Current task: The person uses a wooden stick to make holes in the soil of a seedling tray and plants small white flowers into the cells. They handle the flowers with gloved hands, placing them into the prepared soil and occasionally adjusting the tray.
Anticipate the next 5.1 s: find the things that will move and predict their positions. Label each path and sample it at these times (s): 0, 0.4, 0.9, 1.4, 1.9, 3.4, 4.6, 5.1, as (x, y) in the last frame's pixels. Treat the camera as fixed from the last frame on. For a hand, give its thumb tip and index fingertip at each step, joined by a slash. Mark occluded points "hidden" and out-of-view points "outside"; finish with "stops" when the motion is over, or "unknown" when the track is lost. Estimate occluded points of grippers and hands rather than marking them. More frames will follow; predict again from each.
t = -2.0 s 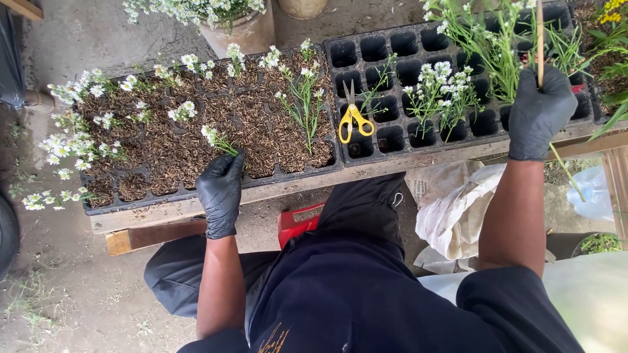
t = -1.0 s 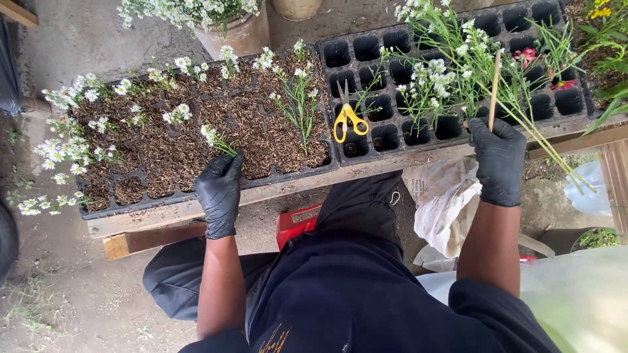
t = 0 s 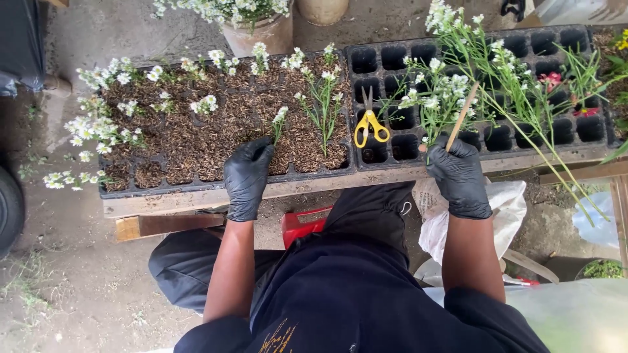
wooden stick: (462, 116) (399, 121) (360, 134) (349, 130) (323, 144) (269, 172) (254, 184) (204, 175)
small leafy white flower sprig: (432, 110) (366, 119) (335, 130) (332, 125) (311, 138) (120, 173) (127, 174) (131, 175)
left hand: (271, 148)/(268, 140) (341, 143)/(330, 120) (277, 135)/(278, 122) (260, 143)/(263, 128) (273, 157)/(267, 143) (131, 176)/(129, 181) (146, 178)/(141, 182) (142, 182)/(134, 181)
right hand: (427, 144)/(432, 151) (376, 160)/(380, 159) (351, 167)/(353, 162) (345, 156)/(348, 148) (319, 170)/(322, 160) (276, 193)/(275, 186) (266, 197)/(266, 193) (239, 182)/(226, 171)

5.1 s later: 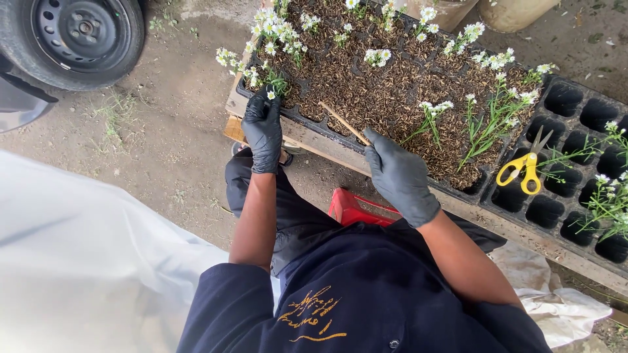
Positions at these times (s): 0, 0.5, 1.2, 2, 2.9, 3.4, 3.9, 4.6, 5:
wooden stick: (345, 124) (326, 110) (313, 106) (343, 108) (329, 104) (328, 122) (317, 130) (306, 122) (306, 129)
left hand: (278, 96)/(273, 91) (284, 87)/(275, 82) (279, 101)/(272, 90) (280, 109)/(268, 98) (310, 131)/(310, 128) (328, 127)/(325, 127) (280, 111)/(273, 101) (290, 103)/(282, 106) (284, 101)/(278, 97)
right hand: (372, 149)/(366, 131) (349, 133)/(343, 119) (333, 125)/(328, 111) (349, 142)/(356, 121) (342, 137)/(344, 128) (329, 170)/(319, 172) (319, 167)/(312, 170) (312, 165)/(306, 169) (315, 171)/(308, 174)

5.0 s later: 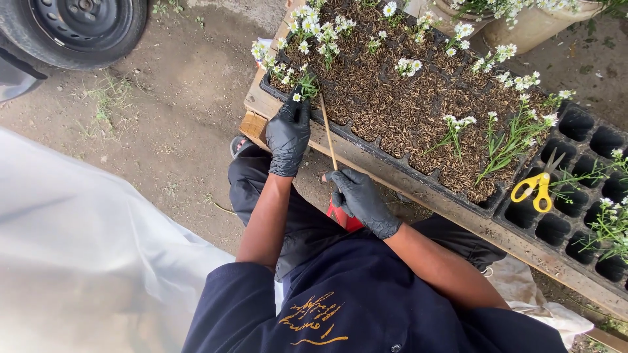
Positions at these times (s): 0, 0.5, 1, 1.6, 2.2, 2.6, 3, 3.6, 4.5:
wooden stick: (328, 131) (327, 136) (346, 119) (334, 115) (337, 126) (328, 117) (335, 117) (396, 143) (502, 181)
left hand: (308, 102)/(302, 97) (305, 102)/(299, 97) (304, 109)/(297, 100) (307, 102)/(300, 95) (304, 101)/(296, 89) (303, 101)/(300, 96) (305, 99)/(302, 95) (332, 128)/(330, 114) (433, 141)/(432, 140)
right hand: (333, 174)/(325, 177) (336, 176)/(328, 180) (347, 160)/(337, 164) (343, 156)/(332, 158) (348, 165)/(338, 167) (341, 153)/(332, 154) (346, 154)/(337, 156) (404, 191)/(395, 181) (481, 224)/(482, 206)

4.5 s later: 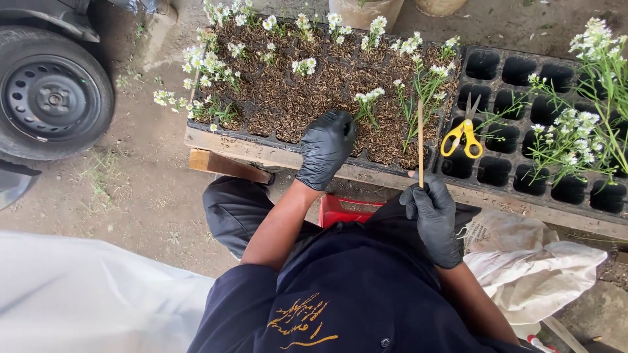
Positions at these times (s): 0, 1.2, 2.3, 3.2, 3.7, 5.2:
wooden stick: (420, 142) (397, 140) (333, 131) (285, 102) (285, 107) (285, 108)
small white flower sprig: (366, 105) (334, 102) (229, 103) (245, 81) (248, 81) (260, 79)
left hand: (351, 125)/(349, 124) (336, 134)/(331, 126) (254, 110)/(250, 111) (260, 93)/(255, 95) (260, 91)/(255, 92) (261, 101)/(259, 101)
right hand: (414, 189)/(410, 171) (410, 180)/(407, 165) (351, 157)/(343, 141) (291, 109)/(294, 107) (289, 114)/(290, 112) (291, 115)/(291, 112)

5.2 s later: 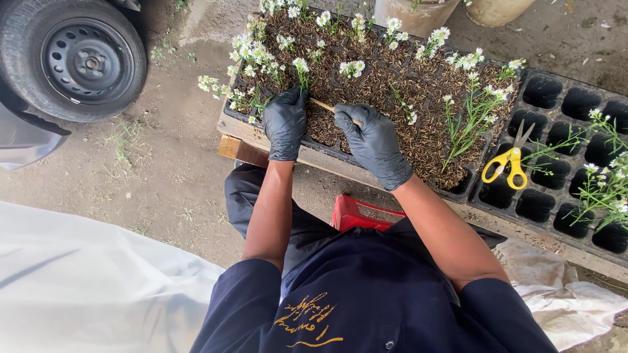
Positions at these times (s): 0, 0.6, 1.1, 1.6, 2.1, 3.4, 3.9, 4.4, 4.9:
wooden stick: (330, 109) (329, 103) (323, 103) (329, 107) (331, 111) (338, 108) (341, 106) (335, 93) (346, 105)
right hand: (335, 116)/(335, 113) (333, 109)/(335, 107) (320, 105)/(326, 106) (332, 110)/(336, 110) (339, 119)/(340, 117) (370, 125)/(368, 117) (370, 134)/(366, 123) (368, 117)/(363, 106) (377, 134)/(373, 122)

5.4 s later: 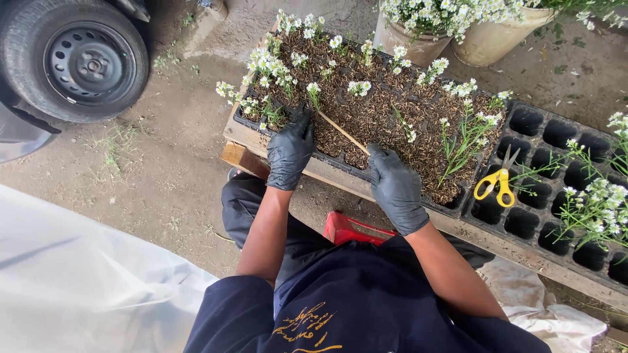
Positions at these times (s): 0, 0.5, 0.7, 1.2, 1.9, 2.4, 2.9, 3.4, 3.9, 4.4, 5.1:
wooden stick: (344, 133) (342, 140) (346, 135) (354, 122) (343, 114) (349, 136) (408, 171) (580, 210) (546, 204) (549, 201) (538, 213)
left hand: (312, 130)/(311, 124) (306, 129)/(306, 118) (308, 122)/(308, 111) (309, 115)/(308, 100) (313, 111)/(316, 103) (315, 124)/(312, 113) (339, 153)/(344, 143) (378, 209)/(389, 199) (381, 223)/(387, 217) (371, 221)/(380, 211) (368, 216)/(373, 207)
right hand: (373, 163)/(368, 148) (377, 167)/(370, 150) (381, 163)/(373, 148) (380, 153)/(375, 137) (373, 139)/(364, 128) (375, 169)/(370, 151) (436, 209)/(440, 196) (579, 260)/(592, 252) (540, 242)/(551, 235) (537, 211)/(554, 204) (618, 253)/(626, 256)

